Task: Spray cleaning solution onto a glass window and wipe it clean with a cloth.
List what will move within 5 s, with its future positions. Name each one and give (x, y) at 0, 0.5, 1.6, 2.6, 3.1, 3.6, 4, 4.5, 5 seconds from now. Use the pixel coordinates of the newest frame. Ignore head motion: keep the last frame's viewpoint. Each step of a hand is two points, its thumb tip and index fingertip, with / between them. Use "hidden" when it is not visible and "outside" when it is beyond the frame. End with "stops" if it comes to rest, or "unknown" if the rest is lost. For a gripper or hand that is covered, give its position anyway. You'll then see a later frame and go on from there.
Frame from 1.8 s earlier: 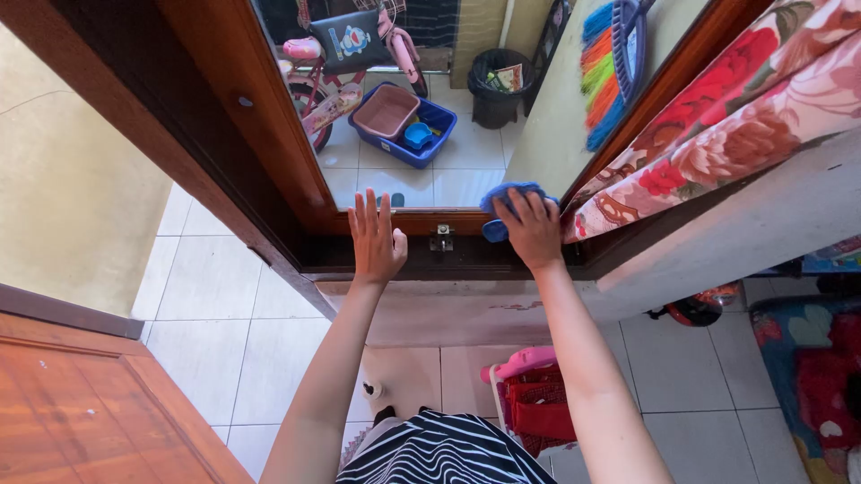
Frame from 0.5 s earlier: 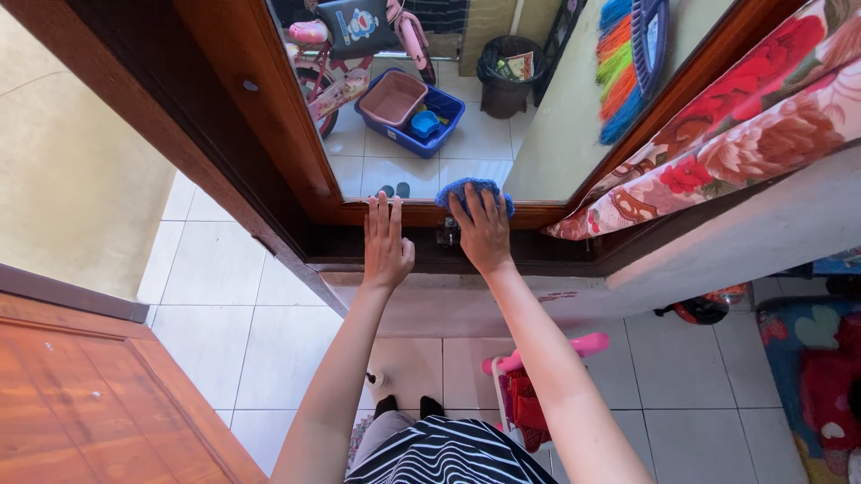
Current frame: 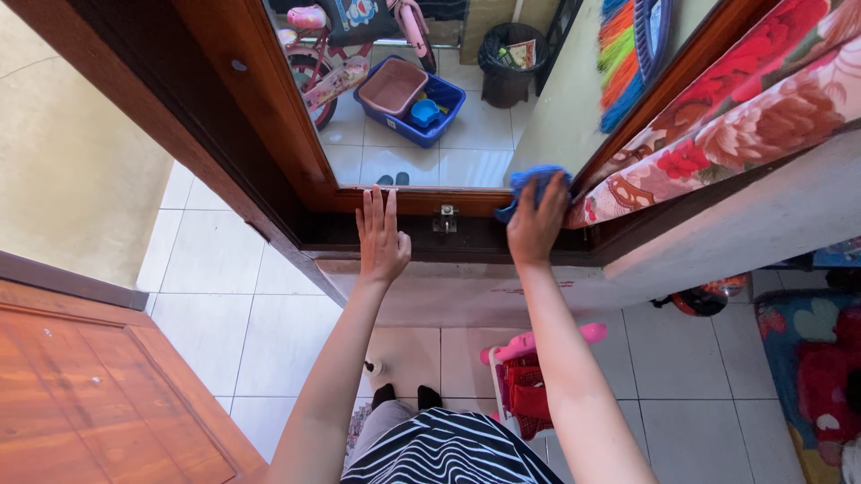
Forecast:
blue cloth: (535, 190) (532, 197) (486, 213) (523, 242) stops
left hand: (398, 232)/(391, 189) (396, 236)/(393, 193) (396, 248)/(387, 206) (327, 321)/(299, 280) (290, 368)/(261, 332) (289, 399)/(264, 366) (303, 402)/(280, 372) (314, 406)/(293, 382) (329, 419)/(309, 399)
right hand: (523, 199)/(533, 173) (529, 204)/(534, 176) (477, 222)/(479, 202) (373, 277)/(360, 262) (333, 330)/(317, 314) (330, 360)/(315, 347) (337, 365)/(324, 353) (348, 371)/(337, 360) (362, 381)/(349, 373)

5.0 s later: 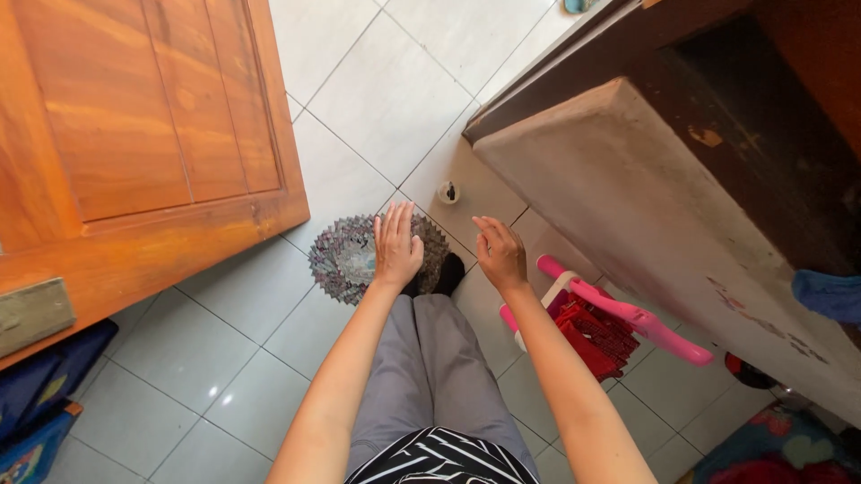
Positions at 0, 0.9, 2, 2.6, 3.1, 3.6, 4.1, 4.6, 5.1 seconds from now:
clear spray bottle with black nozzle: (448, 194) (448, 194) (448, 194) (448, 194) (442, 196) (436, 202) stops
left hand: (415, 237)/(409, 202) (414, 239)/(410, 212) (411, 224)/(407, 202) (410, 219)/(407, 198) (412, 221)/(409, 201) (420, 227)/(415, 205) (429, 229)/(421, 202) (436, 220)/(421, 190) (436, 216)/(433, 196)
right hand: (481, 235)/(475, 216) (463, 233)/(457, 219) (447, 216)/(444, 202) (436, 211)/(437, 190) (438, 206)/(439, 193) (436, 214)/(436, 201) (439, 212)/(435, 198) stops

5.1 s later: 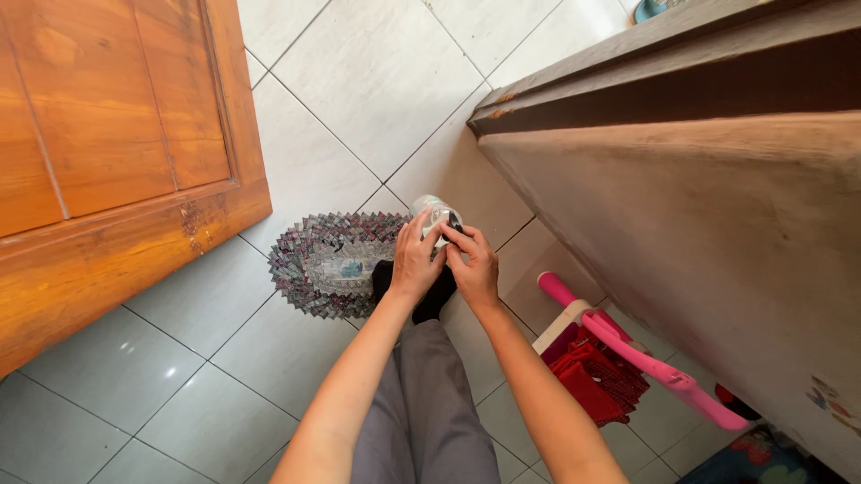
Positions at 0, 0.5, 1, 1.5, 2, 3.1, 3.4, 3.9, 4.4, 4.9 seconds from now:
clear spray bottle with black nozzle: (437, 219) (444, 227) (486, 247) (508, 265) (562, 313) outside outside hidden hidden hidden
left hand: (446, 248)/(443, 221) (455, 249)/(455, 223) (480, 257)/(480, 225) (500, 261)/(504, 227) (580, 305)/(594, 259) unknown
right hand: (449, 245)/(446, 223) (464, 255)/(464, 223) (494, 268)/(505, 224) (561, 283)/(543, 232) (612, 314)/(623, 245) outside unknown

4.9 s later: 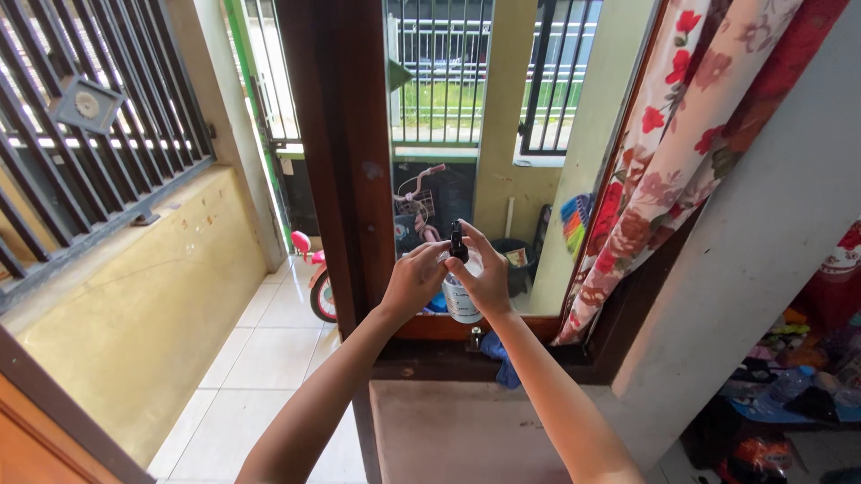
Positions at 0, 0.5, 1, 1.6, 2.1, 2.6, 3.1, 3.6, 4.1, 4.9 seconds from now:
clear spray bottle with black nozzle: (464, 282) (484, 212) (508, 142) (524, 43) outside outside outside outside outside outside
left hand: (449, 264)/(450, 242) (461, 195)/(464, 171) (463, 118)/(467, 90) (452, 1)/outside outside outside outside outside outside outside
right hand: (444, 258)/(462, 222) (468, 185)/(480, 155) (488, 114)/(504, 76) outside outside outside outside outside outside outside

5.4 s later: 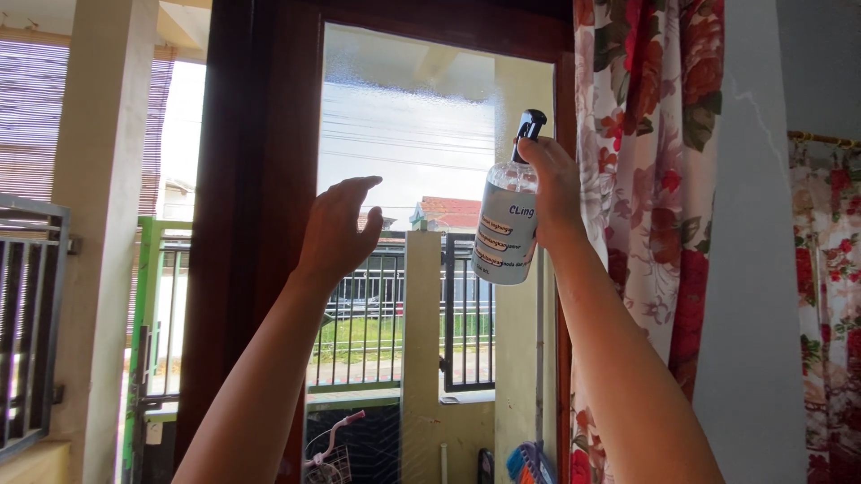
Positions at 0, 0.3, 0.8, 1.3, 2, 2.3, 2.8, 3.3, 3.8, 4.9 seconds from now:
clear spray bottle with black nozzle: (509, 212) (522, 216) (537, 224) (543, 256) (544, 290) (535, 285) (517, 279) (492, 274) (454, 274) (400, 277)
left hand: (377, 210)/(375, 181) (387, 216)/(385, 187) (393, 224)/(394, 195) (397, 230)/(399, 199) (391, 240)/(394, 211) (383, 243)/(387, 213) (359, 249)/(362, 219) (329, 266)/(321, 229) (314, 306)/(286, 253) (300, 318)/(293, 257)
right hand: (526, 145)/(518, 147) (544, 148)/(539, 148) (560, 157)/(552, 158) (561, 191)/(554, 195) (555, 228)/(550, 228) (549, 222)/(544, 224) (533, 214)/(527, 217) (505, 208)/(500, 211) (463, 209)/(455, 209) (396, 219)/(394, 217)

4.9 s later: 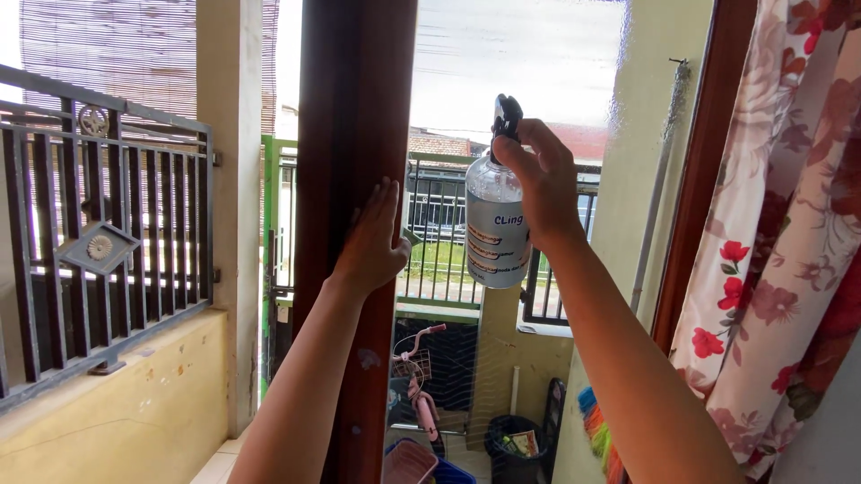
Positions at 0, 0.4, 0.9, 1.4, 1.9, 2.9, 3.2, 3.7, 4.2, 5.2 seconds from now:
clear spray bottle with black nozzle: (498, 208) (486, 234) (489, 269) (492, 289) (504, 300) (556, 288) (575, 295) (605, 300) (652, 312) (636, 365)
left hand: (398, 239)/(393, 181) (396, 238)/(394, 179) (398, 238)/(395, 180) (397, 237)/(394, 178) (401, 237)/(396, 180) (396, 240)/(397, 181) (397, 240)/(396, 182) (427, 254)/(419, 198) (475, 283)/(474, 229) (469, 301)/(475, 244)
right hand: (499, 145)/(497, 143) (484, 170)/(484, 168) (483, 213)/(480, 205) (485, 236)/(482, 230) (501, 244)/(494, 235) (573, 229)/(571, 227) (592, 234)/(587, 228) (627, 236)/(622, 232) (678, 245)/(676, 246) (650, 300)/(643, 294)

